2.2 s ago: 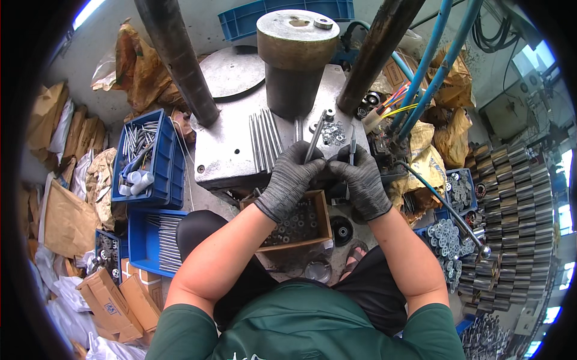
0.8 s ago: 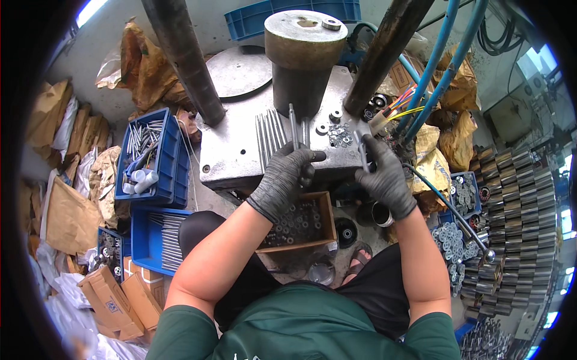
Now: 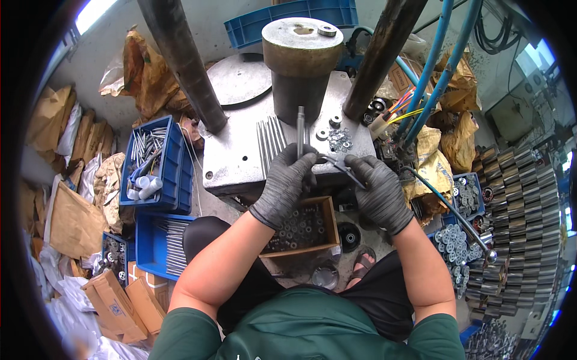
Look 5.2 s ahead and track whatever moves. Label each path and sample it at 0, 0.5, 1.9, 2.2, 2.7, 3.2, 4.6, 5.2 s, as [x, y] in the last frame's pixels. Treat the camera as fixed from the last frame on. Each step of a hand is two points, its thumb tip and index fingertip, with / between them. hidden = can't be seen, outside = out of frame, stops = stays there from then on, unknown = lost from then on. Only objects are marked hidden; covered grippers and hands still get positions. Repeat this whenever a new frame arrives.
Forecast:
metal circlip pliers: [343, 166] [377, 162] [360, 194] [371, 184] [355, 175] [347, 170] [367, 169] [345, 178]
steel shaft: [300, 140] [328, 155] [339, 184] [315, 177] [221, 134] [222, 138] [223, 147] [223, 147]
steel shaft: [260, 148] [260, 148] [260, 148] [260, 148] [260, 148] [260, 148] [326, 157] [301, 149]
left hand: [311, 155]/[314, 152] [312, 167]/[318, 151] [328, 179]/[340, 183] [308, 169]/[326, 175] [227, 150]/[230, 134] [253, 151]/[248, 138] [337, 176]/[336, 176] [315, 165]/[312, 167]
right hand: [359, 179]/[349, 161] [376, 178]/[377, 156] [367, 208]/[360, 182] [372, 212]/[358, 189] [364, 183]/[361, 169] [355, 174]/[353, 163] [348, 184]/[349, 167] [362, 190]/[353, 171]

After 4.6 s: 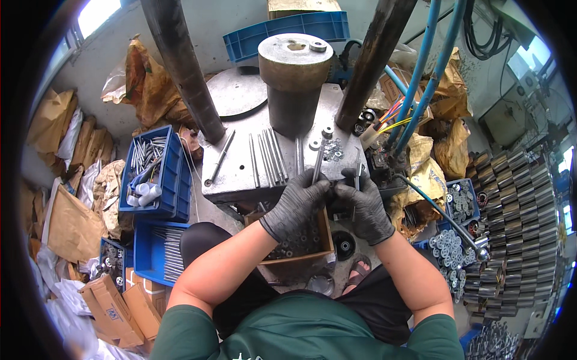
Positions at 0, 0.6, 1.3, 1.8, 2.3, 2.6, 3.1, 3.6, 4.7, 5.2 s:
metal circlip pliers: [358, 176] [336, 185] [336, 187] [367, 173] [350, 199] [346, 202] [342, 201] [349, 200] [358, 166] [350, 150]
steel shaft: [318, 166] [295, 158] [298, 159] [321, 169] [333, 185] [337, 180] [330, 181] [335, 181] [301, 159] [301, 155]
left hand: [329, 183]/[328, 184] [308, 173]/[305, 176] [310, 175]/[308, 177] [308, 181]/[310, 172] [314, 191]/[323, 180] [314, 190]/[327, 180] [308, 188]/[326, 178] [316, 186]/[330, 176] [291, 167]/[309, 154] [301, 176]/[307, 158]
right hand: [340, 191]/[341, 175] [353, 196]/[344, 178] [354, 195]/[344, 179] [369, 187]/[368, 166] [355, 215]/[347, 192] [349, 220]/[341, 200] [345, 215]/[337, 195] [352, 217]/[344, 194] [363, 174]/[359, 160] [350, 157]/[347, 142]

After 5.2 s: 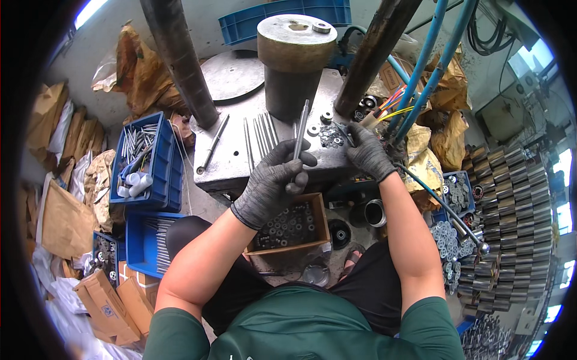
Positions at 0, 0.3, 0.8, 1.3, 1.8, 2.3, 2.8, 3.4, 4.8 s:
metal circlip pliers: [348, 137] [347, 138] [354, 164] [359, 166] [351, 177] [333, 176] [353, 174] [370, 173] [351, 195]
steel shaft: [299, 140] [297, 147] [295, 140] [316, 160] [317, 162] [291, 145] [301, 146] [320, 164] [322, 185]
left hand: [299, 163]/[305, 144] [292, 159]/[305, 143] [295, 157]/[300, 134] [323, 179]/[322, 171] [324, 176]/[323, 178] [305, 162]/[302, 162] [303, 159]/[305, 150] [303, 171]/[312, 154] [318, 177]/[333, 175]
right hand: [348, 144]/[345, 129] [351, 150]/[350, 135] [357, 169]/[358, 162] [336, 185]/[341, 174] [336, 189]/[338, 171] [352, 188]/[342, 169] [358, 183]/[351, 162] [371, 186]/[369, 164] [356, 214]/[347, 192]

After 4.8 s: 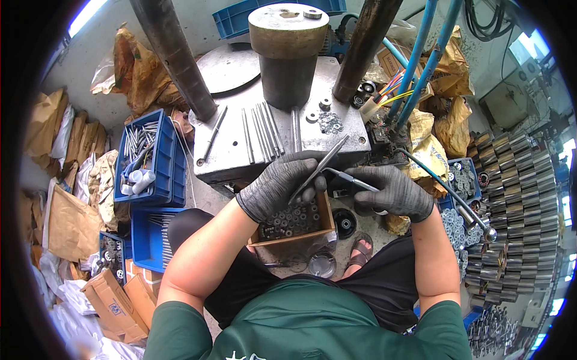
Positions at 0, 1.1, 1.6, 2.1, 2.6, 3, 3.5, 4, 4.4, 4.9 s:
metal circlip pliers: [352, 180] [358, 126] [350, 125] [356, 149] [354, 147] [351, 154] [331, 156] [331, 160] [332, 161] [366, 144]
steel shaft: [319, 168] [213, 120] [208, 133] stops
steel shaft: [247, 136] [247, 136] [247, 136] [233, 126] [305, 138] [319, 147] [282, 136] [284, 136] [287, 136] [315, 142]
left hand: [316, 162]/[332, 160] [227, 130]/[222, 121] [240, 136]/[233, 120] [233, 125]/[233, 112] [312, 158]/[314, 151] [327, 165]/[327, 166] [301, 148]/[299, 149] [301, 149]/[298, 150] [303, 153]/[300, 154] [301, 155]/[304, 147]
right hand: [358, 200]/[348, 178] [353, 137]/[353, 127] [354, 132]/[354, 122] [360, 153]/[359, 145] [333, 165]/[339, 154] [332, 169]/[337, 159] [349, 172]/[342, 146] [352, 167]/[339, 152] [354, 169]/[340, 153] [364, 160]/[363, 141]

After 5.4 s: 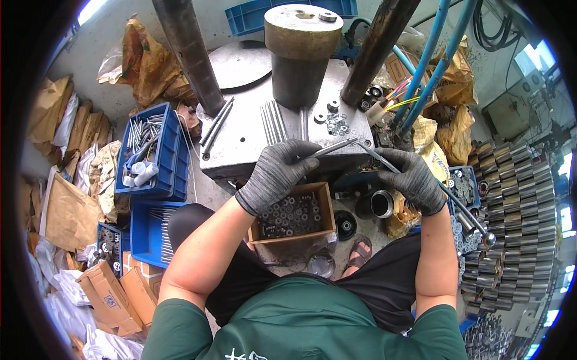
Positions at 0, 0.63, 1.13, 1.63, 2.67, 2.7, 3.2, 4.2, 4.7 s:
metal circlip pliers: [379, 158] [347, 176] [343, 179] [338, 178] [349, 156] [348, 155] [350, 155] [335, 159] [346, 159]
steel shaft: [329, 150] [331, 156] [329, 157] [313, 141] [301, 127] [300, 128] [325, 150] [292, 133] [301, 132]
left hand: [312, 162]/[314, 151] [311, 163]/[324, 153] [305, 169]/[324, 155] [298, 154]/[318, 140] [293, 148]/[303, 133] [294, 149]/[306, 135] [331, 166]/[330, 163] [309, 146]/[305, 147] [309, 146]/[312, 142]
right hand: [381, 175]/[375, 154] [351, 192]/[345, 172] [348, 192]/[341, 173] [344, 202]/[333, 183] [359, 160]/[356, 148] [359, 160]/[357, 150] [337, 171]/[339, 159] [353, 174]/[344, 153] [358, 169]/[351, 151]

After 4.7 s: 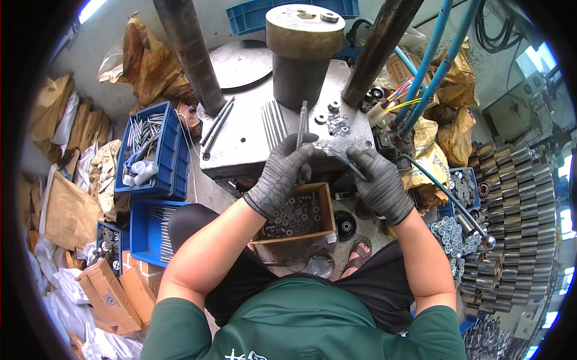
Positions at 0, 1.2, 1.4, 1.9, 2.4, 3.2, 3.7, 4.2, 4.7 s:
metal circlip pliers: [346, 160] [357, 178] [355, 181] [355, 183] [347, 182] [379, 140] [352, 124] [359, 150] [361, 147]
steel shaft: [301, 132] [329, 169] [328, 172] [328, 174] [313, 169] [228, 119] [220, 131] stops
steel shaft: [266, 131] [266, 131] [266, 131] [266, 131] [266, 131] [266, 131] [261, 134] [249, 132] [274, 137]
left hand: [308, 147]/[312, 143] [323, 166]/[331, 162] [325, 168]/[332, 166] [324, 171]/[337, 168] [312, 162]/[323, 161] [239, 130]/[235, 118] [263, 135]/[255, 120] [251, 137]/[247, 117] [283, 138]/[287, 128]
right hand: [358, 170]/[351, 152] [364, 194]/[357, 170] [360, 197]/[354, 173] [360, 196]/[351, 175] [353, 204]/[339, 183] [373, 154]/[370, 138] [356, 133]/[352, 120] [362, 154]/[362, 146] [348, 158]/[355, 154]

